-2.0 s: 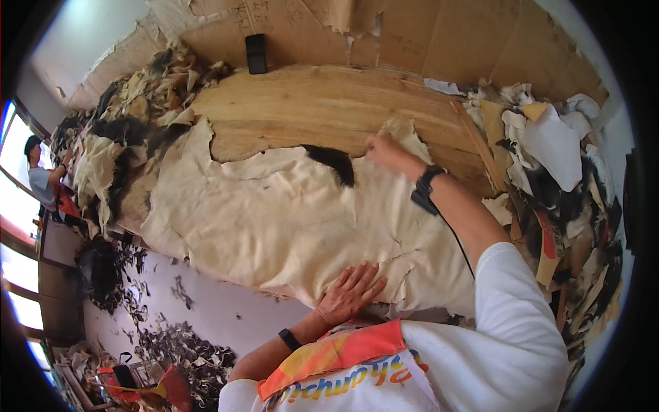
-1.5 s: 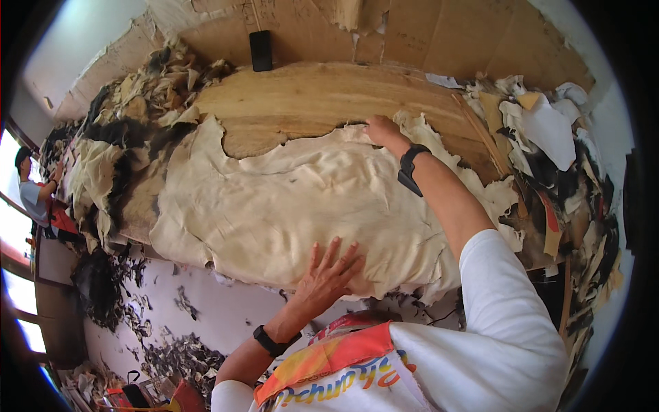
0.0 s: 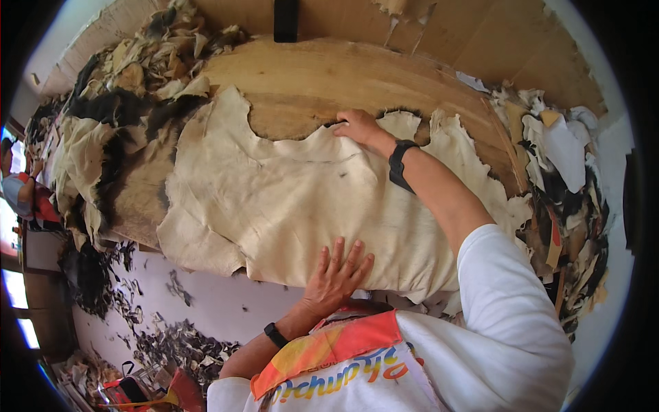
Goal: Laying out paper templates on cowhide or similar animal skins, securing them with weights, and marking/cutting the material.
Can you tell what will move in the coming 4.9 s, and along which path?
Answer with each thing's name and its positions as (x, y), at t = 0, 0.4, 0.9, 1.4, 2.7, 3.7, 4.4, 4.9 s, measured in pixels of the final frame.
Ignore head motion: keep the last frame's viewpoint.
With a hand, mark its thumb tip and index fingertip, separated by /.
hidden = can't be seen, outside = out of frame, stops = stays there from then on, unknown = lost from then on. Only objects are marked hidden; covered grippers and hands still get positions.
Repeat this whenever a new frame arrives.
cream animal hide: (319, 211) (310, 205) (324, 218) (313, 211) (361, 218) (282, 203) (282, 197) (285, 216)
left hand: (354, 275)/(370, 257) (355, 278)/(370, 257) (291, 253)/(266, 218) unknown
right hand: (335, 137)/(338, 125) (343, 123)/(349, 108) (408, 217)/(410, 189) (278, 163)/(275, 142) (475, 311)/(476, 304) (254, 105)/(260, 100) (262, 91)/(276, 82) (310, 290)/(318, 267)

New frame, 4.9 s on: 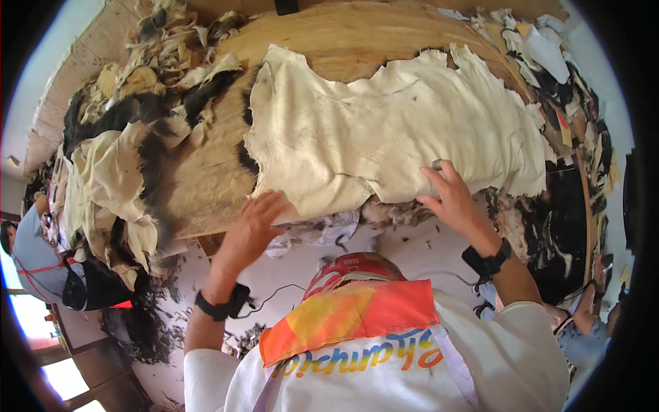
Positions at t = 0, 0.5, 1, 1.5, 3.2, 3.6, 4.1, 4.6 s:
cream animal hide: (386, 134) (407, 139) (423, 137) (436, 142) (457, 124) (440, 127) (423, 137) (425, 128)
left hand: (277, 228)/(287, 203) (350, 160)/(350, 128) (349, 152)/(353, 126) (423, 129)/(426, 107) (321, 173)/(303, 148) (269, 160)/(244, 141) (246, 118)/(218, 122) (224, 118)/(213, 127)
right hand: (423, 197)/(424, 172) (319, 219)/(322, 219) (387, 211)/(376, 209) (416, 204)/(410, 203) (514, 166)/(520, 140) (509, 125)/(511, 114) (486, 89)/(493, 90) (493, 83)/(496, 87)

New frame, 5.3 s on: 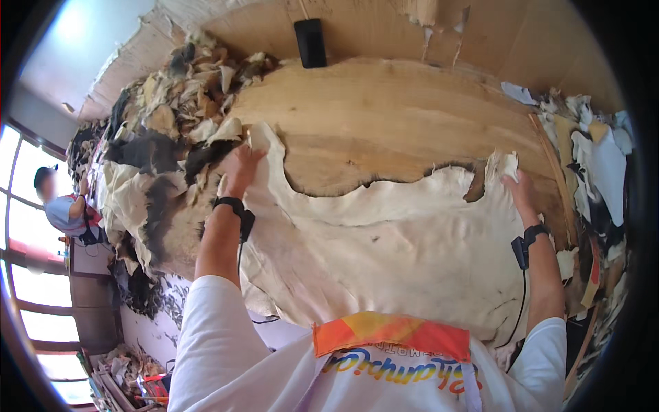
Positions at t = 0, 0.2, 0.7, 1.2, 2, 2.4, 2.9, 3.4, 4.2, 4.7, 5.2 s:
cream animal hide: (386, 252) (376, 256) (386, 252) (393, 243) (387, 247) (377, 245) (368, 218) (387, 196) (399, 206) (383, 197) (376, 202)
left hand: (262, 152)/(247, 153) (253, 145)/(244, 151) (359, 173)/(348, 157) (380, 176)/(367, 174) (238, 205)/(217, 198) (235, 176)/(228, 174) (235, 135)/(232, 138) (179, 146)/(175, 132) (338, 247)/(341, 204) (381, 177)/(373, 141) (408, 174)/(397, 143)
right hand: (502, 178)/(510, 174) (512, 172)/(517, 177) (507, 168)/(512, 172) (510, 168)/(512, 173) (488, 284)/(507, 259) (496, 279)/(511, 253) (502, 225)/(508, 201) (462, 179)/(470, 158) (511, 212)/(521, 188) (444, 112)/(451, 107) (414, 116)/(415, 107)

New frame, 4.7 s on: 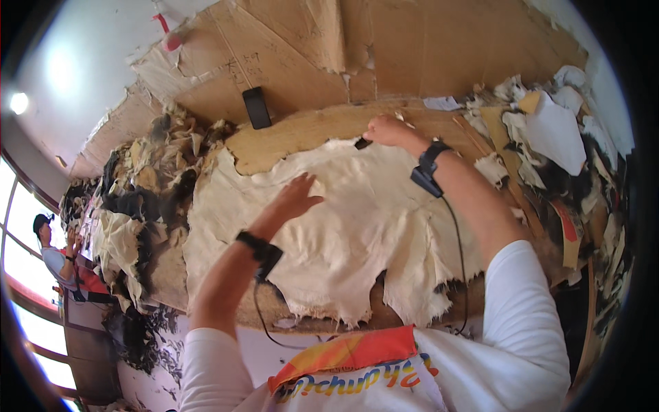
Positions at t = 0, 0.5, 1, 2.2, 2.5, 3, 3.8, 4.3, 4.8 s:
cream animal hide: (335, 221) (335, 234) (330, 245) (348, 211) (357, 202) (349, 209) stops
large white paper template: (556, 134) (556, 134) (556, 134) (556, 134) (556, 134) (556, 134) (546, 155) (575, 107) (571, 148)
brown printed paper template: (567, 232) (567, 232) (567, 232) (567, 232) (567, 232) (567, 232) (549, 162) (524, 110) hidden
left hand: (322, 201)/(313, 176) (348, 197)/(337, 175) (351, 198)/(338, 173) (216, 277)/(204, 263) (218, 271)/(207, 258) (250, 280)/(244, 261) (427, 304)/(425, 279) (467, 289)/(470, 261) (402, 197)/(437, 192)
right hand: (365, 139)/(373, 135) (351, 151)/(352, 143) (359, 127)/(354, 126) (367, 263)/(365, 232) (385, 269)/(387, 242) (521, 217)/(523, 209) (576, 136)/(574, 137) unknown

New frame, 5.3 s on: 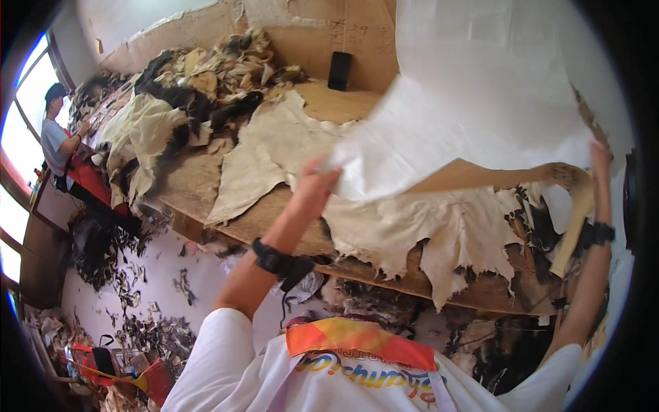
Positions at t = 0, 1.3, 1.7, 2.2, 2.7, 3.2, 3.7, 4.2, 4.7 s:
large white paper template: (474, 108) (329, 180) (316, 176) (313, 170) (329, 184) (334, 174) stops
left hand: (331, 171)/(331, 158) (252, 173)/(250, 168) (237, 178)/(235, 172) (236, 179)/(234, 171) (266, 162)/(269, 138) (280, 165)/(275, 145) (256, 158)/(257, 141) (244, 153)/(236, 144) (239, 155)/(237, 148)
right hand: (566, 130)/(566, 126) (459, 173)/(458, 169) (442, 165)/(443, 162) (438, 167)/(438, 163) (438, 168)/(438, 167) (447, 176)/(450, 173) (425, 206)/(433, 216) (412, 210)/(417, 214) (415, 208)/(421, 211)

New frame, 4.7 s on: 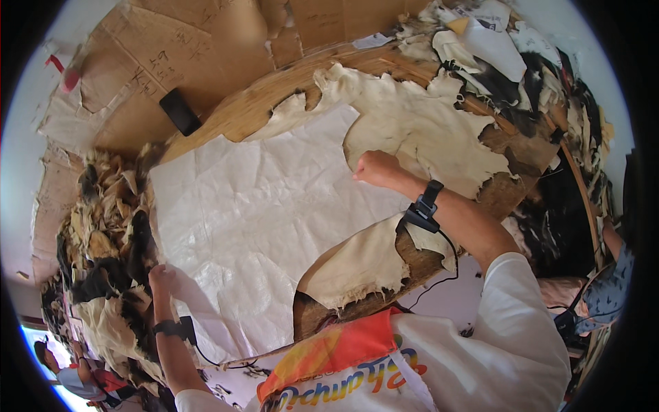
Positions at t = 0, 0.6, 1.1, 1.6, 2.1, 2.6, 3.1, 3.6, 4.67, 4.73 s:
large white paper template: (257, 216) (246, 231) (243, 231) (241, 236) (241, 238) (255, 220) (256, 220) stops
left hand: (172, 271)/(165, 267) (181, 270)/(175, 271) (183, 268)/(177, 268) (174, 273)/(166, 268) (226, 301)/(202, 285) (198, 266)/(189, 253) (193, 205)/(180, 198) (176, 221)/(165, 212) (174, 278)/(166, 271) (173, 278)/(165, 271)
right hand: (358, 178)/(365, 174) (369, 172)/(381, 168) (372, 168)/(384, 166) (371, 166)/(382, 164) (374, 160)/(382, 160) (371, 164)/(382, 164) (377, 171)/(386, 170) (359, 178)/(368, 173) stops

